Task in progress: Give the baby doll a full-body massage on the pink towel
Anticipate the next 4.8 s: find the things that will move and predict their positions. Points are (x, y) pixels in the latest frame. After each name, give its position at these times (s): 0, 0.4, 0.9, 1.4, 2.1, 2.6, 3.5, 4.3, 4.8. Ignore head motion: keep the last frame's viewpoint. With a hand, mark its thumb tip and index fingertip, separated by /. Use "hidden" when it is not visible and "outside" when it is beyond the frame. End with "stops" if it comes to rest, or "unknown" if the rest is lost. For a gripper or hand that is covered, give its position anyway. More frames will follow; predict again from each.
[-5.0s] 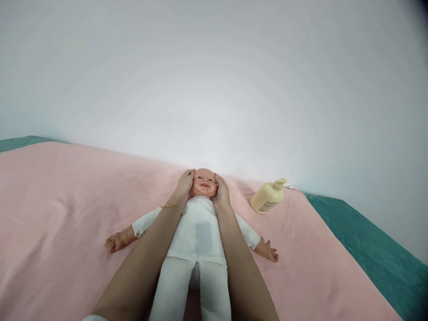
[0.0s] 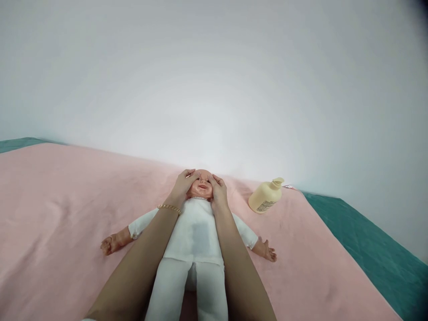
right hand: (209, 175)/(212, 176) (210, 177)/(212, 176) (211, 179)/(212, 174) (204, 188)/(215, 179) (203, 192)/(212, 181) (201, 192)/(213, 180) (211, 187)/(211, 179) (202, 192)/(212, 180) (204, 191)/(211, 181)

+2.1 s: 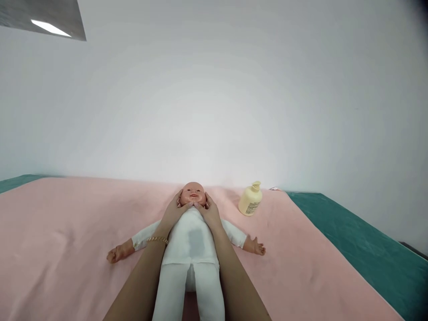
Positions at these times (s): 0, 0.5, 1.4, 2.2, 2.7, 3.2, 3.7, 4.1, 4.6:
left hand: (194, 202)/(184, 190) (192, 202)/(182, 190) (186, 197)/(182, 189) (194, 203)/(185, 190) (191, 201)/(183, 189) (188, 197)/(182, 188) (188, 196)/(181, 189) (191, 198)/(185, 188) (192, 200)/(188, 191)
right hand: (194, 203)/(203, 192) (193, 203)/(204, 191) (201, 197)/(201, 191) (194, 203)/(202, 191) (196, 201)/(202, 192) (200, 198)/(202, 192) (201, 196)/(202, 192) (197, 200)/(203, 191) (195, 201)/(203, 191)

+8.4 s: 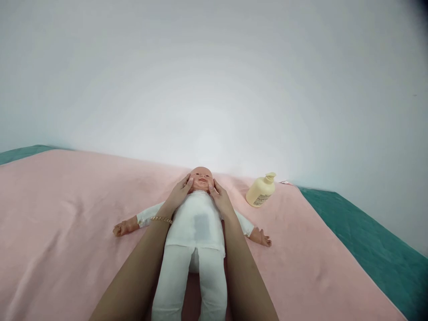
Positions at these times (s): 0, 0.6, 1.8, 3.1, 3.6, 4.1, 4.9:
left hand: (195, 178)/(196, 174) (201, 186)/(193, 174) (194, 177)/(195, 174) (200, 183)/(196, 173) (197, 179)/(196, 173) (200, 181)/(196, 173) (202, 185)/(197, 175)

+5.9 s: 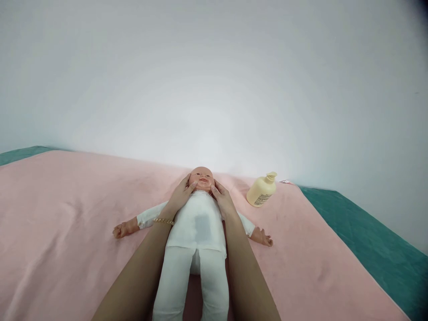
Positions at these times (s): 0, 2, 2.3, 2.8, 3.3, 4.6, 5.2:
left hand: (196, 180)/(195, 173) (174, 169)/(180, 167) (143, 180)/(147, 175) (112, 209)/(105, 216) (127, 236)/(126, 225) (119, 219)/(114, 215) (239, 178)/(238, 182)

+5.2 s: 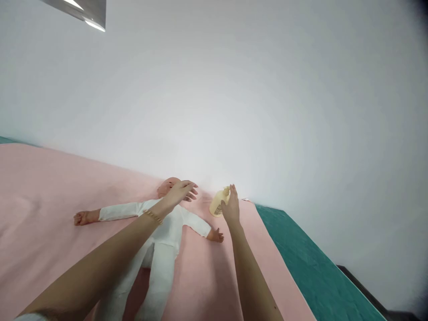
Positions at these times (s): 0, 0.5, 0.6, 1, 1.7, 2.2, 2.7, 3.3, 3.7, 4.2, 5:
left hand: (197, 184)/(198, 189) (228, 181)/(228, 194) (230, 181)/(231, 195) (229, 185)/(228, 194) (189, 206)/(200, 190) (158, 206)/(157, 185) (178, 258)/(184, 209) (159, 221)/(160, 225) (159, 220)/(164, 221) (161, 236)/(170, 233) (152, 208)/(159, 200)
right hand: (224, 200)/(230, 185) (224, 202)/(226, 185) (225, 202)/(227, 186) (225, 203)/(228, 187) (194, 202)/(192, 187) unknown

